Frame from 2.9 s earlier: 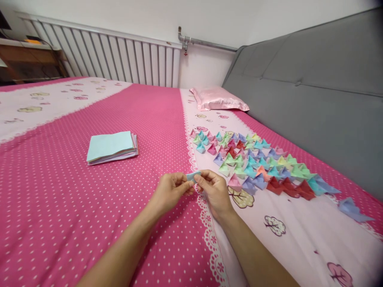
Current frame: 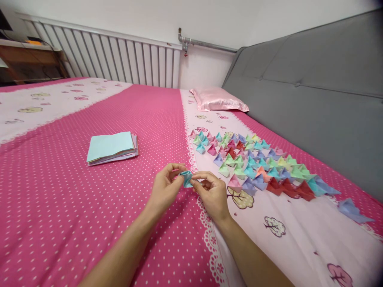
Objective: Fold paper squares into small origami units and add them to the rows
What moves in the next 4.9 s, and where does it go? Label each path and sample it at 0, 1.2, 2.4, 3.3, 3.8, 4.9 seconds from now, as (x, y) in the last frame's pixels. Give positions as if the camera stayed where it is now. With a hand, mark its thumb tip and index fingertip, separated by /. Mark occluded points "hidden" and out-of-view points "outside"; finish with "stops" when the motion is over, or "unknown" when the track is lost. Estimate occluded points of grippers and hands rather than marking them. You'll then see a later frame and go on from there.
left hand: (186, 176)/(185, 170) (191, 180)/(187, 178) (186, 182)/(187, 178) (186, 181)/(190, 181) (188, 180)/(190, 181) (188, 172)/(188, 185)
right hand: (193, 180)/(192, 178) (189, 181)/(193, 181) (190, 187)/(187, 184) (188, 187)/(188, 176) (188, 188)/(186, 179) (188, 186)/(187, 185)

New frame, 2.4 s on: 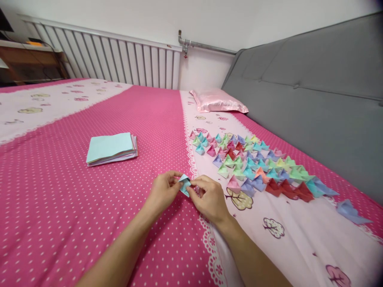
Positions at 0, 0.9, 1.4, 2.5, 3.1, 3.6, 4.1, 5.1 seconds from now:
left hand: (185, 183)/(186, 179) (186, 182)/(189, 182) (188, 181)/(190, 182) (187, 173)/(188, 187) (187, 182)/(187, 183) (185, 182)/(185, 181) (189, 182)/(188, 182) (173, 172)/(177, 175)
right hand: (189, 188)/(186, 185) (187, 188)/(187, 177) (187, 189)/(185, 180) (188, 188)/(186, 186) (187, 191)/(184, 191) (188, 189)/(182, 188) (194, 188)/(192, 185) (190, 187)/(183, 185)

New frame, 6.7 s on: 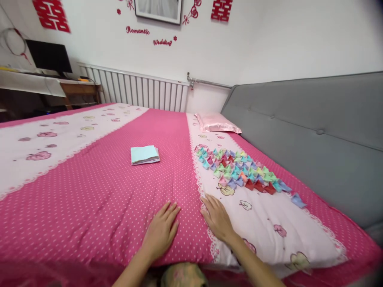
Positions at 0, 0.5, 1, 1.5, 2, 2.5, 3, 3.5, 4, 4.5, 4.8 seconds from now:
light blue paper sheet: (144, 153) (144, 153) (144, 153) (144, 153) (144, 153) (144, 153) (147, 153) (146, 154) (146, 154) (163, 149) (188, 173)
left hand: (177, 222)/(181, 208) outside/(161, 260) outside outside (134, 247)/(132, 223) (161, 152)/(151, 145) (160, 156)/(147, 150) (160, 156)/(150, 154) (158, 156)/(150, 155) (169, 153)/(169, 148) (201, 185)/(196, 175)
right hand: (203, 210)/(201, 198) (211, 239)/(212, 218) (213, 239)/(213, 219) (213, 238)/(213, 218) (212, 222)/(210, 214) (182, 170)/(181, 167) (185, 176)/(182, 176) (185, 177)/(182, 177) (185, 177)/(182, 177) (194, 168)/(191, 166) (205, 162)/(206, 159)

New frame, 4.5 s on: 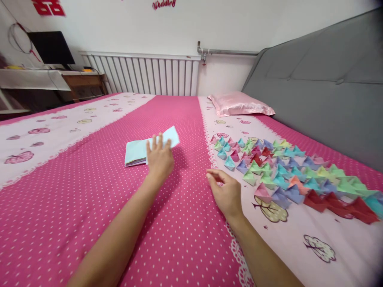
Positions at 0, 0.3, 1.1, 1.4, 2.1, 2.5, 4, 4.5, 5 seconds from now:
light blue paper sheet: (163, 142) (202, 178) (201, 179) (200, 181) (200, 181) (197, 185) (196, 187) (195, 182) (194, 189)
left hand: (171, 149)/(171, 140) (225, 202)/(215, 182) (201, 180)/(198, 168) (196, 174)/(189, 163) (180, 167)/(180, 163) (182, 168)/(180, 160) (179, 166)/(177, 179) (182, 176)/(180, 167) (183, 170)/(180, 162)
right hand: (211, 175)/(207, 170) (232, 165)/(232, 159) (200, 178)/(202, 168) (201, 178)/(207, 167) (218, 174)/(216, 164) (212, 183)/(216, 166) unknown

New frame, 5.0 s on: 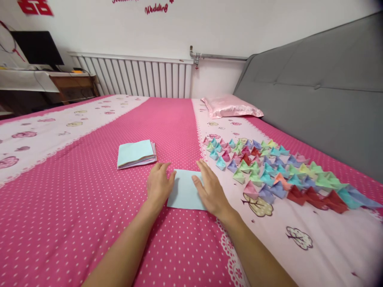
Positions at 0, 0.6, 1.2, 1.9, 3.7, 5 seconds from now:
light blue paper sheet: (187, 190) (189, 189) (189, 189) (188, 189) (191, 190) (193, 176)
left hand: (176, 172)/(173, 164) (192, 187)/(188, 173) (189, 185)/(184, 172) (184, 182)/(174, 170) (172, 167)/(174, 177) (185, 180)/(185, 168)
right hand: (196, 176)/(197, 161) (184, 189)/(190, 173) unknown

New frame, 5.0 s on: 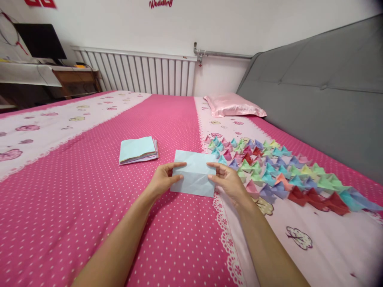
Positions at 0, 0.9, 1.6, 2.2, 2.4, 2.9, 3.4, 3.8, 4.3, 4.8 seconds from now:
light blue paper sheet: (194, 173) (195, 174) (193, 165) (193, 176) (193, 175) (196, 180) (196, 189) (193, 187) (190, 183) (190, 182)
left hand: (187, 177)/(186, 165) (185, 176)/(185, 166) (183, 171)/(183, 167) (183, 166)/(182, 167) (183, 167)/(181, 167) (191, 186)/(188, 185) (192, 191)/(195, 187) (193, 186)/(189, 182) (190, 178)/(186, 175) (189, 173)/(189, 168)
right hand: (208, 176)/(207, 164) (206, 178)/(205, 167) (207, 170)/(207, 168) (203, 176)/(203, 165) (203, 172)/(201, 169) (207, 170)/(203, 169) (203, 175)/(198, 169) (200, 177)/(199, 167) (197, 178)/(192, 171) (197, 176)/(194, 182)

